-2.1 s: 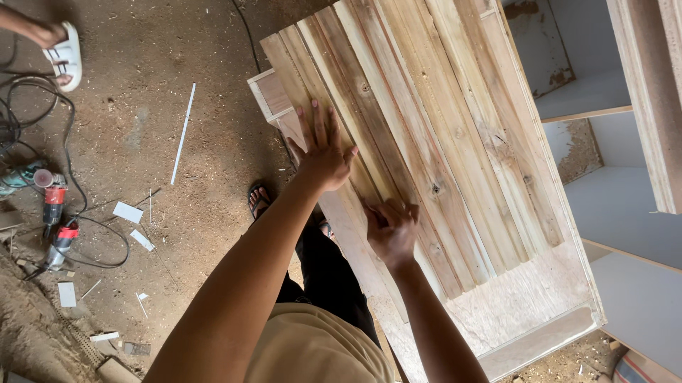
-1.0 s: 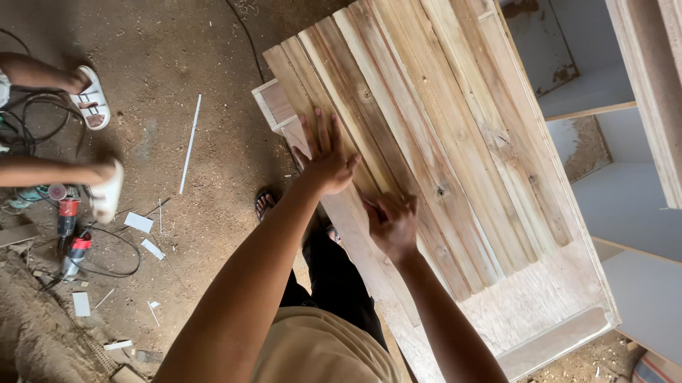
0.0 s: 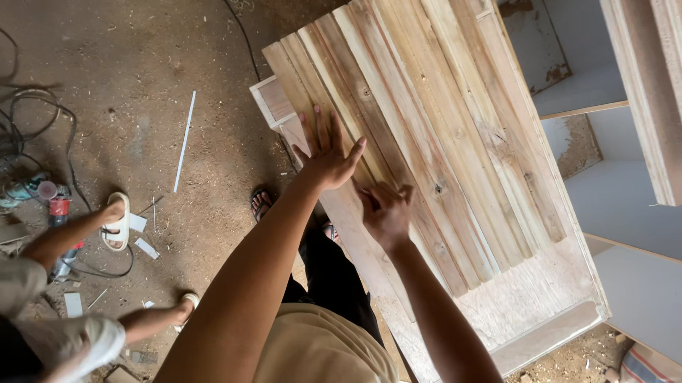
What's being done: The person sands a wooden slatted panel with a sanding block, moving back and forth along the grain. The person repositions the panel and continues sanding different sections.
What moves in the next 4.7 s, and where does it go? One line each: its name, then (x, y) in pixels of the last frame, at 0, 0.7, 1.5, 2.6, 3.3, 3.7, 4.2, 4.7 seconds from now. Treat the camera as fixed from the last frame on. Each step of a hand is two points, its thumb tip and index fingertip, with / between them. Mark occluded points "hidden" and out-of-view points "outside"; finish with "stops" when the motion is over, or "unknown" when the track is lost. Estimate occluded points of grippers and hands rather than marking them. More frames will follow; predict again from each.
small folded sandpaper piece: (364, 193) (370, 213) (365, 210) (361, 193) (366, 197) (374, 213) (373, 212) (369, 203)
right hand: (358, 194)/(362, 197) (369, 210)/(369, 215) (361, 204)/(364, 211) (360, 192)/(361, 196) (365, 204)/(366, 208) (369, 216)/(375, 220) (368, 216)/(370, 218) (366, 203)/(367, 205)

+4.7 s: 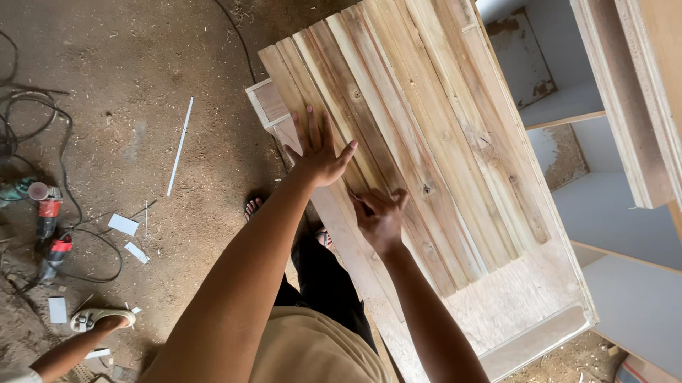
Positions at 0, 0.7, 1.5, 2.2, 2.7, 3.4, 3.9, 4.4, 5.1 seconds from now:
small folded sandpaper piece: (357, 199) (366, 212) (367, 210) (356, 190) (397, 260) (380, 268) (379, 267) (376, 231) (371, 219)
left hand: (356, 138)/(326, 111) (358, 139)/(325, 112) (356, 143)/(324, 114) (359, 145)/(327, 114) (357, 192)/(332, 112) (362, 197)/(404, 161) (366, 203)/(406, 173) (348, 203)/(373, 134) (351, 209)/(377, 133)
right hand: (354, 198)/(355, 201) (360, 212)/(363, 212) (362, 213)/(363, 210) (358, 197)/(359, 195) (393, 263)/(401, 265) (370, 270)/(375, 274) (367, 270)/(372, 271) (373, 236)/(375, 235) (370, 221)/(369, 220)

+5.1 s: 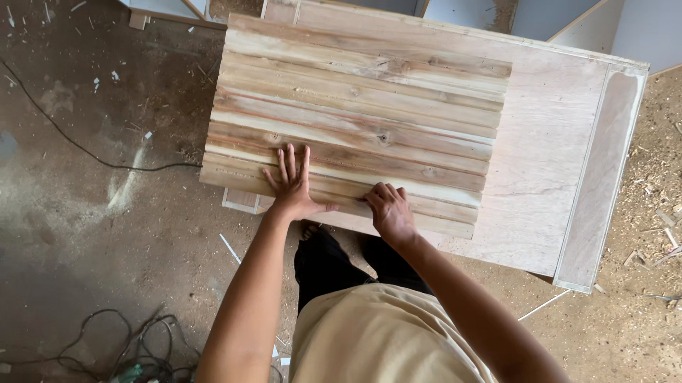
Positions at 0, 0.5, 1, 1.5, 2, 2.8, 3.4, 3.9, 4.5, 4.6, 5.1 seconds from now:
small folded sandpaper piece: (367, 200) (355, 200) (363, 199) (367, 201) (351, 199) (363, 202) (383, 207) (377, 206) (355, 201) (356, 203) (363, 206)
right hand: (366, 202)/(366, 202) (355, 205)/(361, 202) (362, 201)/(363, 201) (362, 202)/(364, 202) (355, 204)/(357, 202) (366, 206)/(369, 206) (380, 210)/(383, 209) (373, 209)/(377, 208) (362, 202)/(360, 202) (361, 201)/(359, 202) (367, 204)/(364, 205)

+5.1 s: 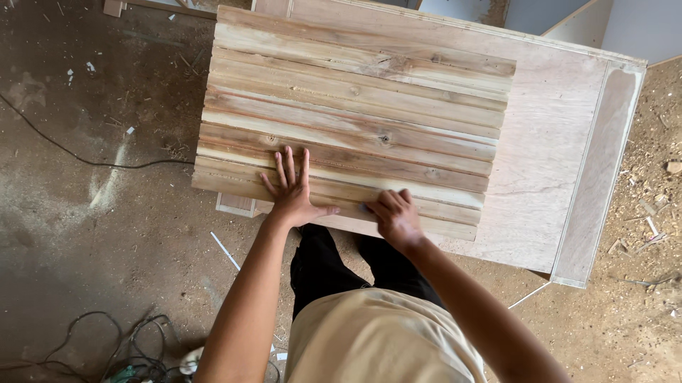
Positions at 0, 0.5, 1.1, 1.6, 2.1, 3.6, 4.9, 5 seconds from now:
small folded sandpaper piece: (368, 210) (390, 214) (363, 206) (373, 208) (395, 212) (372, 204) (406, 235) (402, 233)
left hand: (341, 213)/(304, 150) (343, 212)/(305, 150) (344, 213)/(304, 150) (343, 213)/(304, 151) (344, 211)/(304, 151) (346, 209)/(303, 150) (370, 203)/(387, 165) (363, 201)/(381, 166)
right hand: (372, 207)/(369, 208) (392, 211)/(390, 212) (368, 204)/(367, 205) (374, 205)/(373, 207) (396, 211)/(392, 211) (372, 209)/(374, 208) (401, 237)/(406, 234) (396, 233)/(401, 231)

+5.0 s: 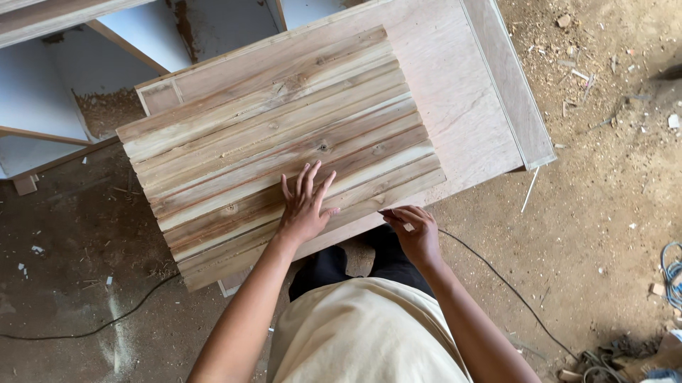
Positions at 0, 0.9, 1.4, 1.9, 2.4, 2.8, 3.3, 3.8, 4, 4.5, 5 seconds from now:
small folded sandpaper piece: (386, 214) (377, 201) (373, 199) (389, 190) (380, 197) (384, 195) (384, 191) (380, 190) (369, 199) (384, 192) (366, 200)
left hand: (339, 210)/(334, 172) (353, 201)/(345, 179) (346, 203)/(347, 187) (346, 203)/(345, 187) (346, 200)/(346, 187) (341, 195)/(343, 184) (343, 199)/(343, 185) (345, 200)/(343, 183) (348, 201)/(344, 183) (355, 205)/(343, 181) (358, 208)/(346, 180)
right hand: (382, 218)/(384, 213) (379, 203)/(373, 201) (375, 202)/(370, 200) (392, 189)/(385, 194) (388, 193)/(380, 197) (388, 190)/(386, 195) (385, 191)/(381, 194) (381, 190)/(378, 191) (373, 198)/(368, 198) (382, 191)/(377, 192) (370, 197)/(366, 198)

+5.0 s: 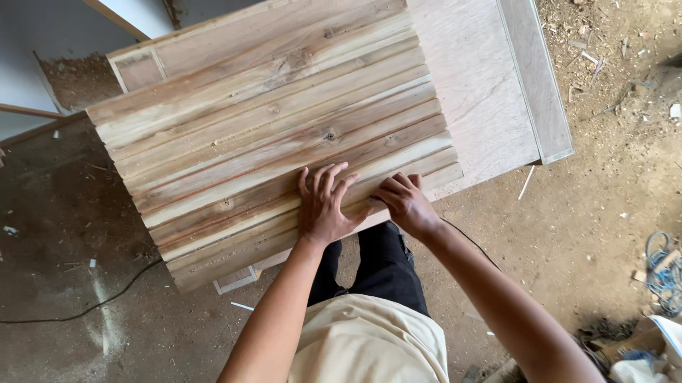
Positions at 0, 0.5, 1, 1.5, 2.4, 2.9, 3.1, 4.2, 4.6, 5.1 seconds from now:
small folded sandpaper piece: (377, 199) (387, 195) (392, 193) (392, 191) (377, 199) (387, 196) (398, 190) (445, 181) (434, 228) (431, 220)
left hand: (370, 209)/(358, 178) (370, 210)/(357, 178) (367, 211)/(356, 180) (367, 207)/(356, 177) (367, 209)/(356, 177) (368, 209)/(357, 178) (370, 208)/(356, 177) (370, 206)/(359, 177) (387, 193)/(385, 162) (354, 171)/(366, 161)
right hand: (383, 195)/(378, 197) (386, 194)/(382, 195) (392, 194)/(384, 195) (391, 189)/(385, 190) (385, 194)/(377, 195) (392, 192)/(384, 193) (394, 191)/(386, 190) (435, 182)/(438, 182) (428, 228)/(432, 227) (426, 221)/(427, 218)

